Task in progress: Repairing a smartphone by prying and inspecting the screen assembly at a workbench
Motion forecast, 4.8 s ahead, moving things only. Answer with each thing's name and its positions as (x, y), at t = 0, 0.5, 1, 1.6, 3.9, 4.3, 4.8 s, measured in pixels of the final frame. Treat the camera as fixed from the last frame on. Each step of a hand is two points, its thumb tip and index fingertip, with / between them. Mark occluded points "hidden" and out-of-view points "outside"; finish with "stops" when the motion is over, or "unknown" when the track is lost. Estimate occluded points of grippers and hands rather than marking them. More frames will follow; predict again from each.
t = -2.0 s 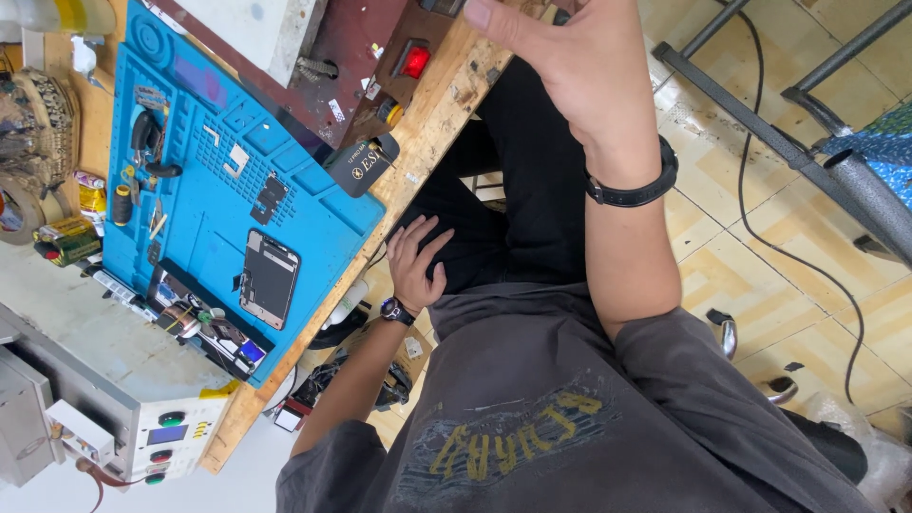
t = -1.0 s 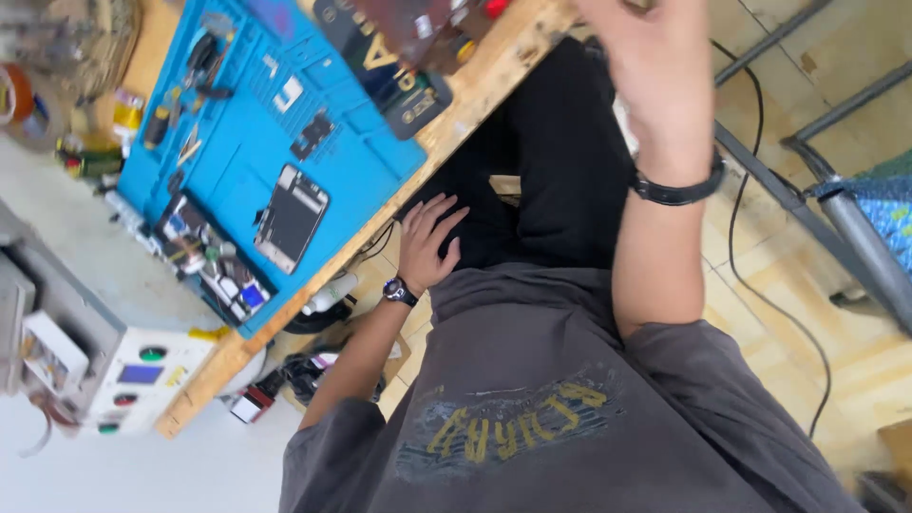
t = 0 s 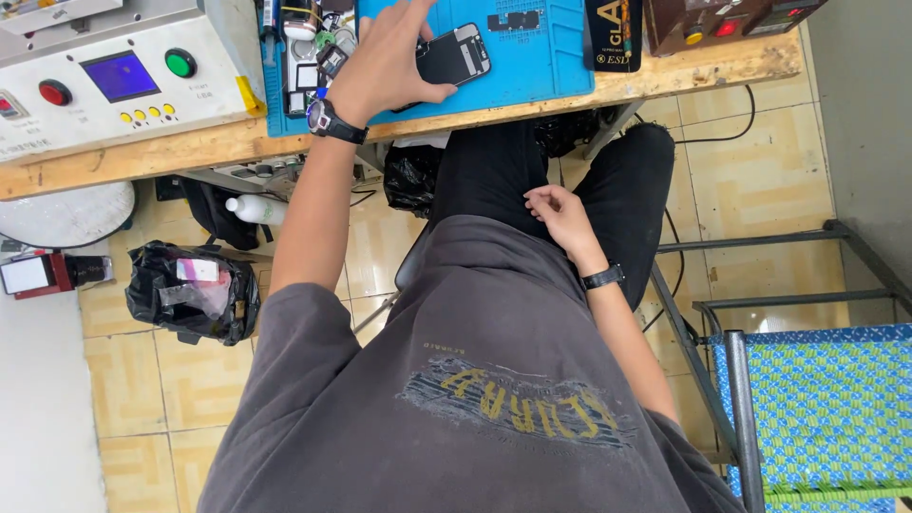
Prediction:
smartphone screen assembly: (445, 60) (545, 142) (533, 232) (516, 175) (411, 183) (436, 174) (457, 135)
black-handled cutting pliers: hidden hidden hidden hidden hidden (648, 157) (558, 263)
left hand: (452, 87)/outside (546, 175)/(519, 79) (519, 187)/(530, 159) (492, 144)/(492, 115) (394, 126)/(445, 110) (423, 133)/(463, 107) (455, 158)/(489, 135)
right hand: (531, 197)/(524, 197) (561, 172)/(551, 170) (557, 221)/(549, 200) (495, 251)/(556, 153) unknown

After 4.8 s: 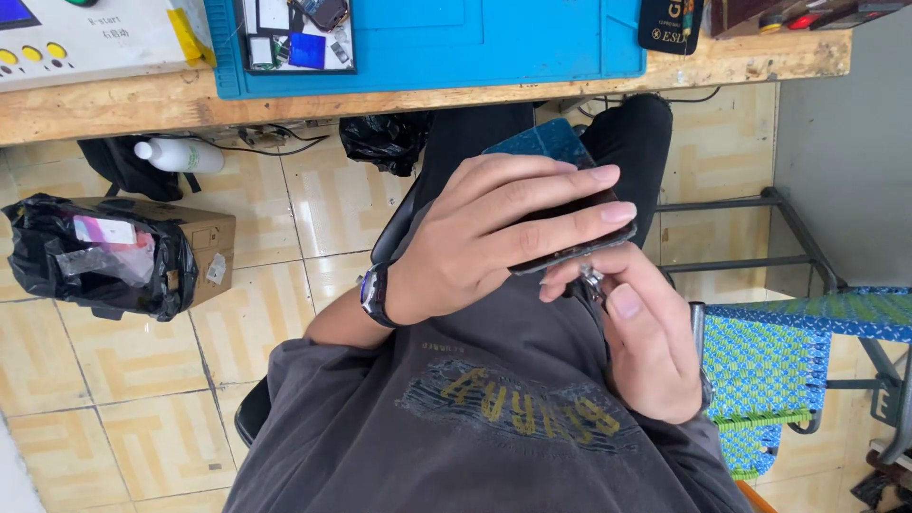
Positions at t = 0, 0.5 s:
right hand: (621, 288)/(561, 282) (614, 285)/(567, 264)

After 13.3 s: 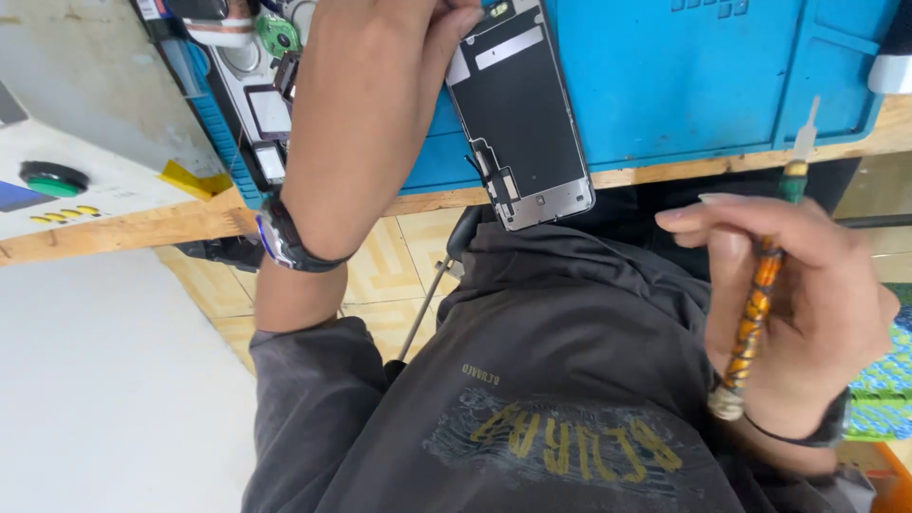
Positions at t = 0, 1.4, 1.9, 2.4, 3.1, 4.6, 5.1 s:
smartphone screen assembly: (519, 117) (484, 124) (469, 120) (470, 139) (458, 134) (456, 134) (452, 139)
pry blade with orange patterned handle: (767, 271) (492, 65) (479, 68) (474, 76) (464, 84) (463, 77) (458, 78)
left hand: (458, 10)/(456, 15) (429, 55)/(432, 55) (388, 63)/(409, 83) (383, 83)/(402, 105) (380, 67)/(397, 94) (372, 61)/(392, 84) (380, 66)/(385, 89)
right hand: (720, 230)/(716, 202) (542, 111)/(511, 46) (537, 139)/(502, 64) (513, 111)/(478, 46) (489, 123)/(468, 68) (490, 110)/(469, 69) (482, 108)/(468, 73)

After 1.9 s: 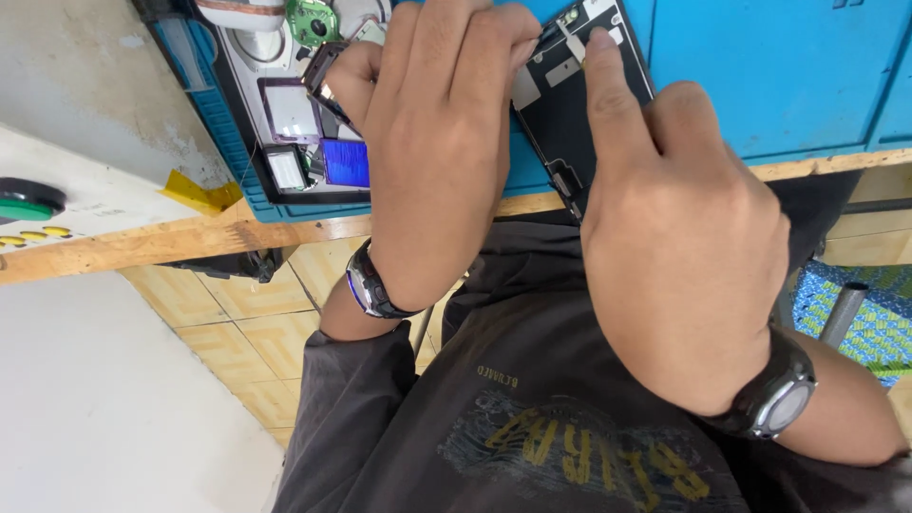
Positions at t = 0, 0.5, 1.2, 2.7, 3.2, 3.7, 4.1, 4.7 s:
smartphone screen assembly: (573, 111) (562, 134) (548, 128) (549, 128) (545, 134) (558, 123) stops
pry blade with orange patterned handle: (577, 48) (577, 58) (563, 67) (563, 59) (558, 61) (562, 60) stops
left hand: (482, 40)/(520, 65) (452, 66)/(481, 93) (449, 47)/(479, 80) (442, 38)/(479, 67) (454, 45)/(473, 72) (474, 56)/(472, 83) (464, 64)/(454, 78) (450, 58)/(449, 75)
right hand: (643, 133)/(609, 43) (624, 101)/(589, 21) (589, 115)/(572, 47) (596, 99)/(574, 49) (589, 97)/(573, 54) (588, 93)/(578, 35) (601, 95)/(579, 35) (630, 101)/(583, 37)

